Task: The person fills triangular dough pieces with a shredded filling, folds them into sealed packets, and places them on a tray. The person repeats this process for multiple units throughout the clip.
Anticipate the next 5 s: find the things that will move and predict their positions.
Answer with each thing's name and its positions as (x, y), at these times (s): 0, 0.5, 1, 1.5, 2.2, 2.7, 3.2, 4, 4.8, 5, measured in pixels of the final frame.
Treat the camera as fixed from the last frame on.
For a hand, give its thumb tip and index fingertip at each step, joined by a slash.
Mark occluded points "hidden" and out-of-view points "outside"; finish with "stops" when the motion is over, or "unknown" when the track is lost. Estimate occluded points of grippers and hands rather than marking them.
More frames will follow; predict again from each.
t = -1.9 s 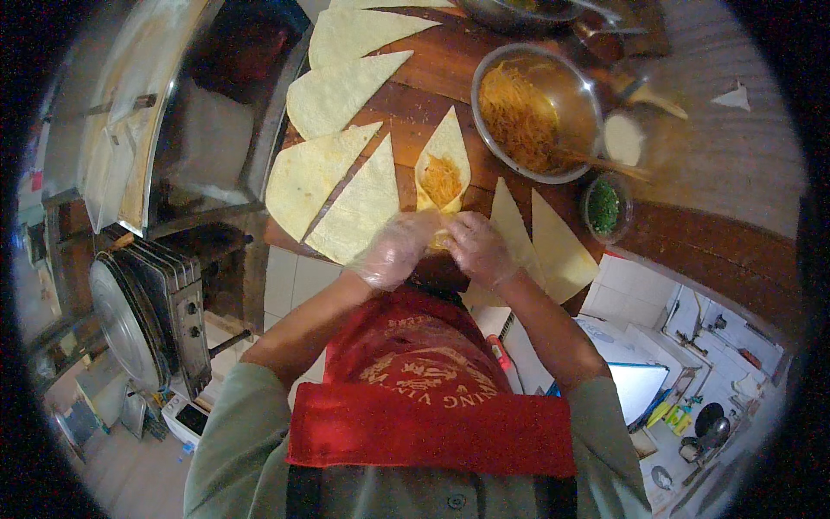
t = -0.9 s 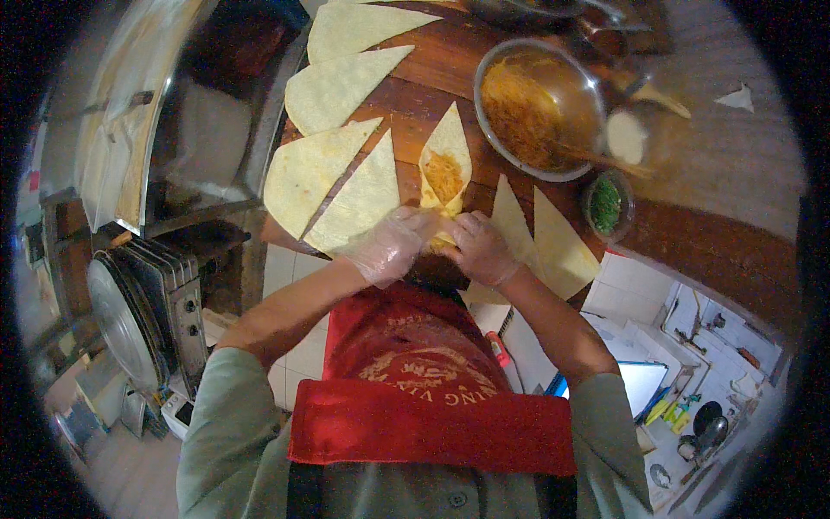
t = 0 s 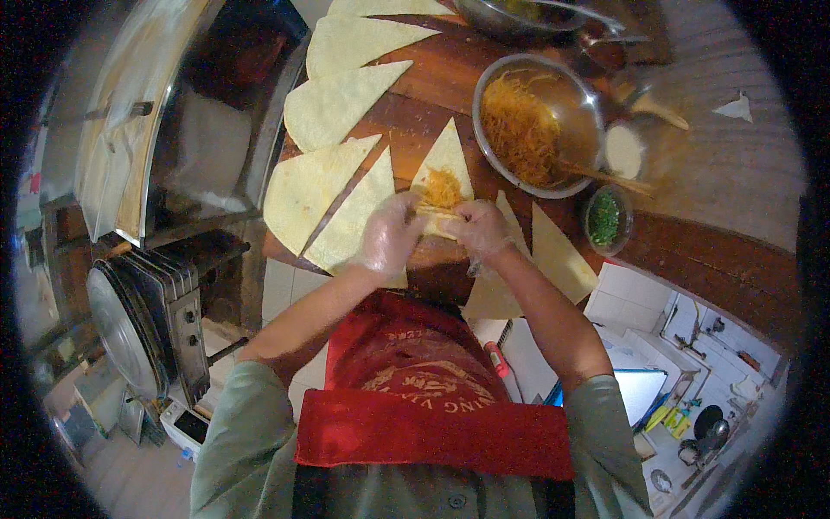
triangular dough wrapper: (442, 189) (443, 189) (443, 189) (443, 209) (445, 204) (442, 208) (438, 216) (444, 216) (444, 203) (442, 196)
left hand: (420, 226)/(420, 204) (427, 237)/(435, 213) (429, 229)/(438, 201) (427, 241)/(430, 224) (433, 239)/(438, 212) (430, 243)/(439, 215) (422, 260)/(432, 240) (434, 251)/(435, 225) (429, 221)/(435, 206) (437, 204)/(433, 186)
right hand: (446, 225)/(455, 228) (452, 226)/(466, 204) (455, 227)/(452, 202) (445, 243)/(451, 223) (455, 228)/(450, 205) (456, 237)/(449, 211) (449, 219)/(465, 212) (452, 245)/(460, 222) (459, 218)/(459, 195) (459, 220)/(456, 197)

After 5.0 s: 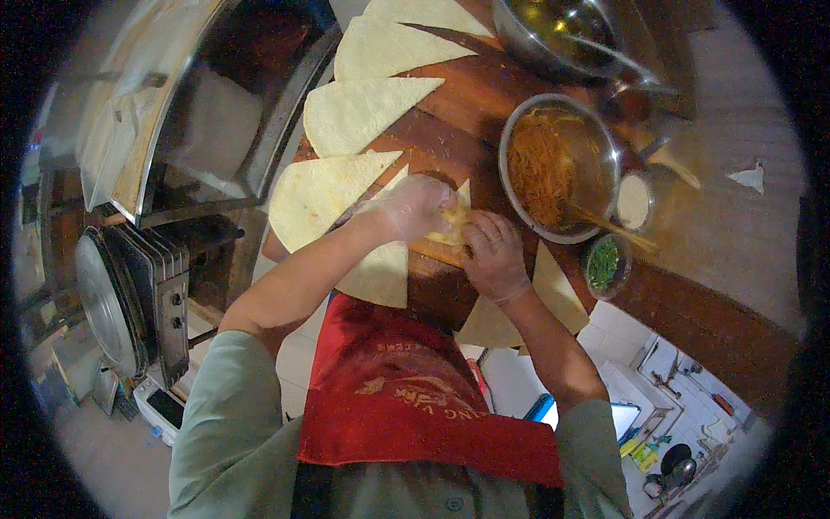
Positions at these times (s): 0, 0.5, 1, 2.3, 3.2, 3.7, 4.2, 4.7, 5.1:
triangular dough wrapper: (453, 222) (456, 210) (450, 186) (111, 159) (126, 178) (115, 183) (103, 187) stops
left hand: (446, 229)/(445, 210) (444, 221)/(453, 197) (435, 202)/(438, 193) (105, 188)/(107, 187) (105, 207)/(108, 205) (77, 181)/(78, 181) (60, 157)/(82, 115) unknown
right hand: (466, 248)/(467, 226) (468, 231)/(470, 202) (450, 205)/(467, 188) (105, 165)/(116, 151) (122, 183)/(127, 165) (88, 222)/(86, 213) (95, 246)/(96, 234) (100, 289)/(112, 288) (176, 440)/(183, 420)

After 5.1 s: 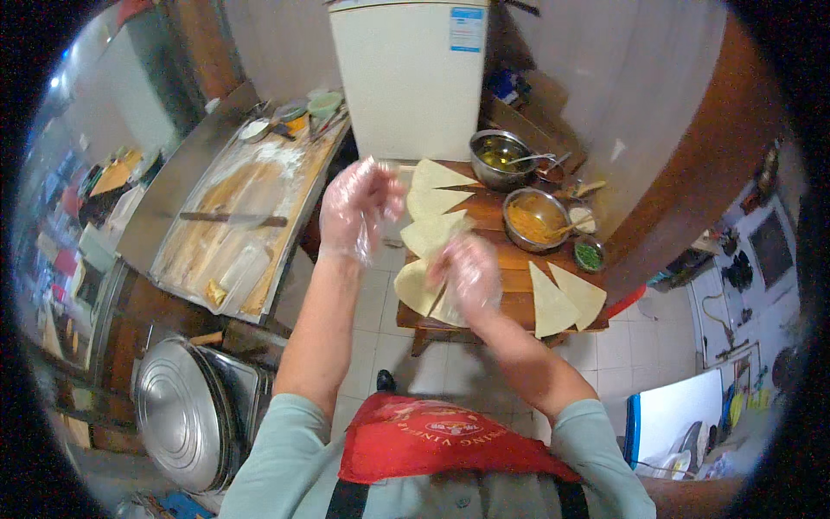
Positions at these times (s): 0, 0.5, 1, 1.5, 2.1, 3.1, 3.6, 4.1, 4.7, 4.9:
triangular dough wrapper: (550, 305) (550, 305) (550, 305) (550, 305) (550, 305) (550, 305) (547, 302) (516, 275) (516, 287) (516, 287)
left hand: (366, 162)/(387, 175) (509, 292)/(490, 283) (500, 354)/(497, 347) (498, 303)/(498, 310) (487, 289)/(495, 294) (499, 317)/(491, 328) (529, 327)/(527, 338) (497, 267)/(505, 269) (517, 240)/(519, 248) (522, 235)/(524, 241)
right hand: (451, 244)/(443, 258) (518, 238)/(508, 237) (528, 212)/(497, 203) (556, 221)/(510, 201) (538, 220)/(494, 205) (558, 321)/(565, 323) (558, 320)/(566, 316) (531, 276)/(525, 282) (552, 249)/(556, 253) (555, 240)/(560, 244)

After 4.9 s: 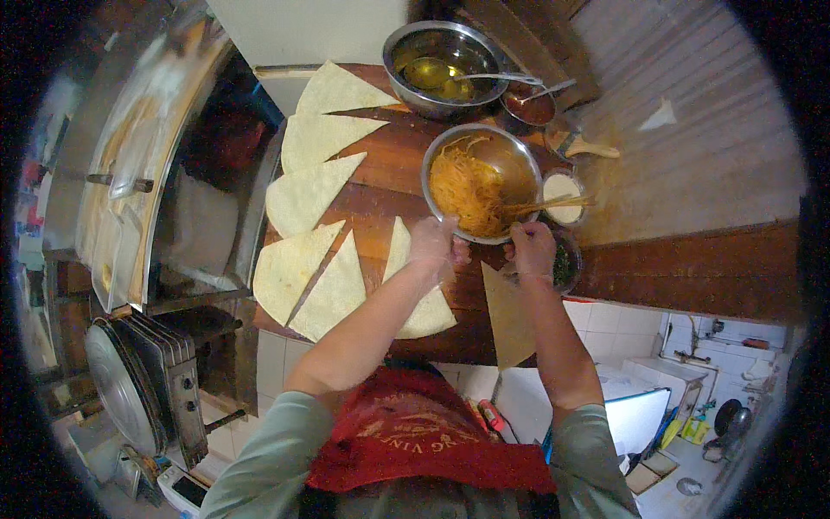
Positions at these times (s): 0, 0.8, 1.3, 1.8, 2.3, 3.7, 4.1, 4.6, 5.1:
triangular dough wrapper: (423, 301) (415, 289) (421, 291) (412, 277) stops
handful of orange shredded filling: hidden hidden (468, 166) (498, 170) (440, 250) (411, 281) (411, 281) (404, 283) (396, 285)
left hand: (454, 214)/(457, 224) (409, 314)/(393, 306) (407, 275)/(395, 273) (395, 307)/(390, 288) (388, 318)/(395, 305) (385, 313)/(384, 296) (393, 289)/(399, 268) (378, 293)/(383, 279) (395, 310)/(401, 296)
right hand: (513, 227)/(520, 231) (470, 187)/(465, 167) (482, 182)/(473, 163) (500, 178)/(497, 157) (453, 267)/(443, 233) (459, 218)/(454, 205) (494, 188)/(502, 171) (422, 315)/(413, 301) (431, 311)/(427, 300)

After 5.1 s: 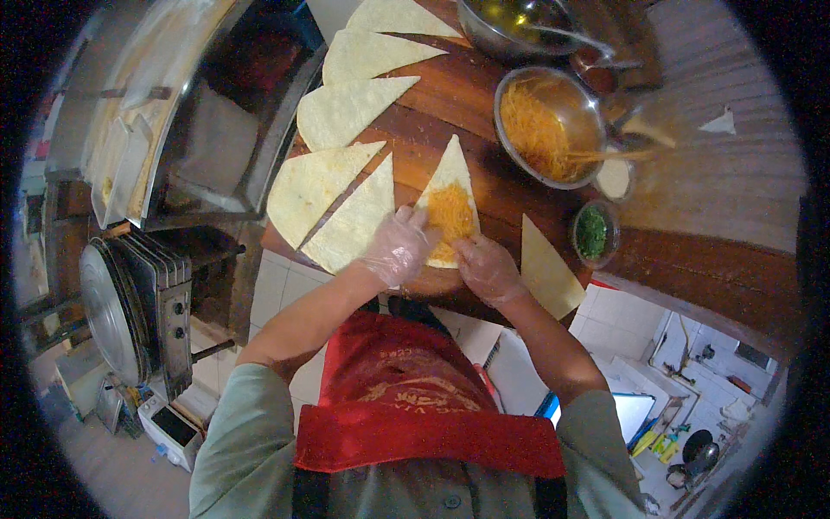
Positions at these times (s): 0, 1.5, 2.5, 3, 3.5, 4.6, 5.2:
triangular dough wrapper: (449, 211) (448, 212) (447, 206) (447, 206) (447, 205) (449, 196) (449, 188)
handful of orange shredded filling: (449, 214) (449, 214) (449, 214) (449, 214) (446, 199) (442, 186) (438, 179)
left hand: (423, 248)/(432, 234) (422, 251)/(423, 240) (423, 271)/(443, 246) (419, 268)/(440, 245) (436, 253)/(442, 233) (429, 232)/(439, 216) (437, 221)/(445, 201)
right hand: (460, 257)/(458, 244) (461, 264)/(466, 256) (459, 257)/(463, 236) (447, 274)/(449, 244) (448, 255)/(452, 236) (458, 237)/(467, 216) (458, 220)/(464, 210)

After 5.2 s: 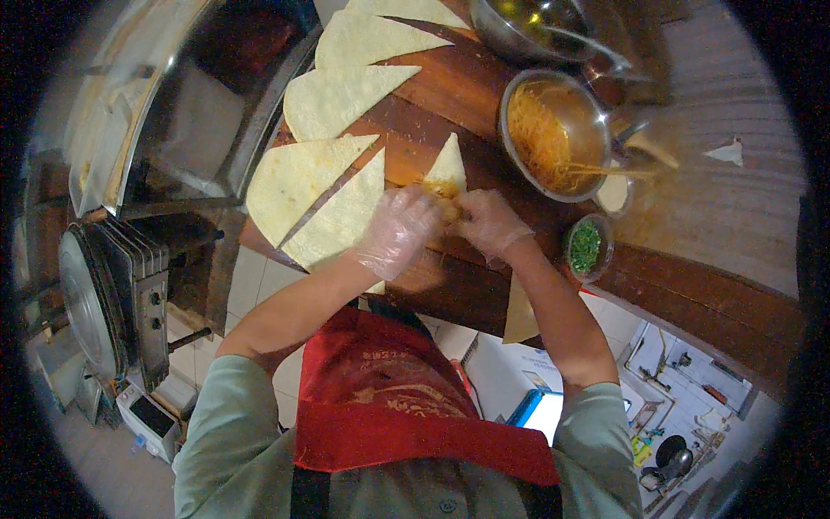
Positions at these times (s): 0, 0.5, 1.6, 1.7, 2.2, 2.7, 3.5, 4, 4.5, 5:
triangular dough wrapper: (445, 191) (444, 191) (446, 212) (447, 211) (441, 200) (443, 187) (412, 166) (160, 186) (93, 152) (118, 154)
left hand: (429, 225)/(440, 205) (432, 214)/(435, 202) (420, 233)/(439, 216) (418, 234)/(440, 215) (431, 208)/(435, 183) (439, 193)/(447, 178) (398, 177)/(405, 164) (150, 205)/(155, 192) (78, 216)/(81, 214) (84, 203)/(89, 198)
right hand: (450, 224)/(457, 213) (462, 230)/(456, 209) (452, 229)/(454, 210) (452, 226)/(461, 204) (458, 223)/(459, 198) (456, 210)/(456, 180) (421, 177)/(431, 168) (158, 195)/(177, 175) (93, 155)/(100, 142) (118, 155)/(123, 149)

